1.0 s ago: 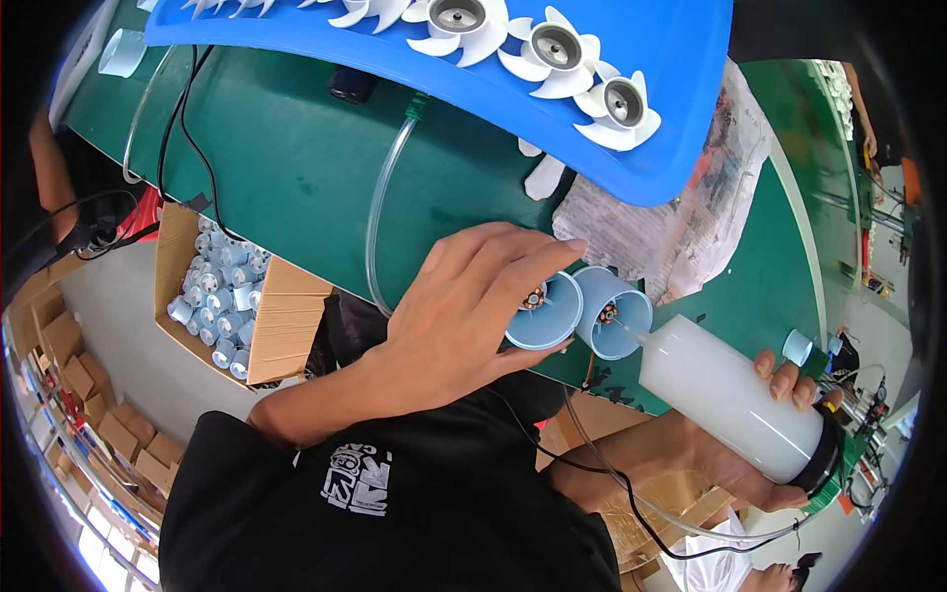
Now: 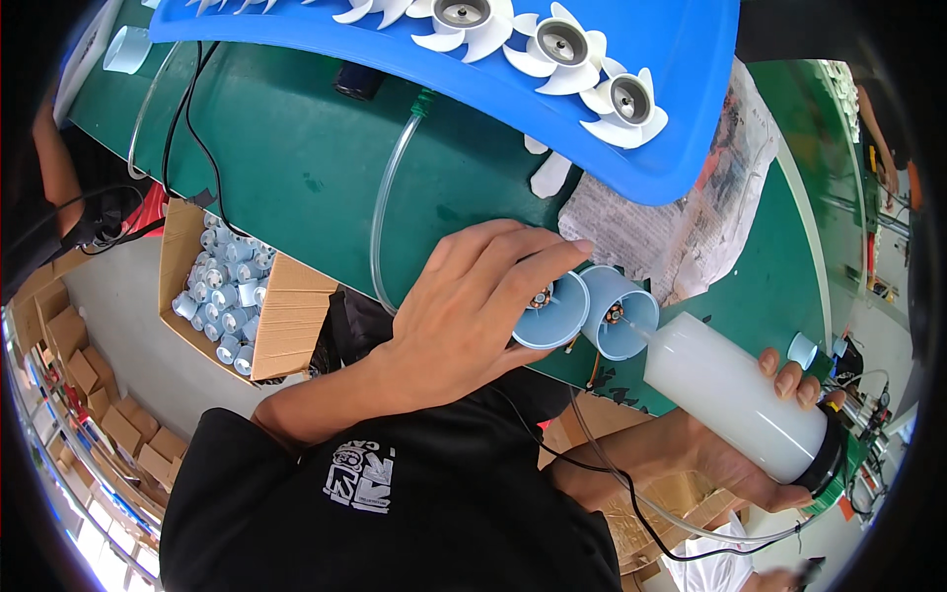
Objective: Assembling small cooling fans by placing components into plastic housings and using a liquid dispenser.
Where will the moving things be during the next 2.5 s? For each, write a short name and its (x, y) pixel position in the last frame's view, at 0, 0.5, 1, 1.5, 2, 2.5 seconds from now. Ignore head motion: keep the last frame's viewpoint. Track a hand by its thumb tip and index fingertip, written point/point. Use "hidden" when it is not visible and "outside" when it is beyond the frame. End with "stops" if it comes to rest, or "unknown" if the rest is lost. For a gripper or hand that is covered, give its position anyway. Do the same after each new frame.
white dispenser bottle with green cap: (743, 403) (745, 406) (753, 452) (715, 368) (711, 394) (703, 434)
right hand: (784, 527)/(837, 385) (789, 523)/(839, 385) (784, 422)/(789, 420) (702, 343)/(768, 337) (563, 96)/(549, 60) (612, 58)/(608, 46)

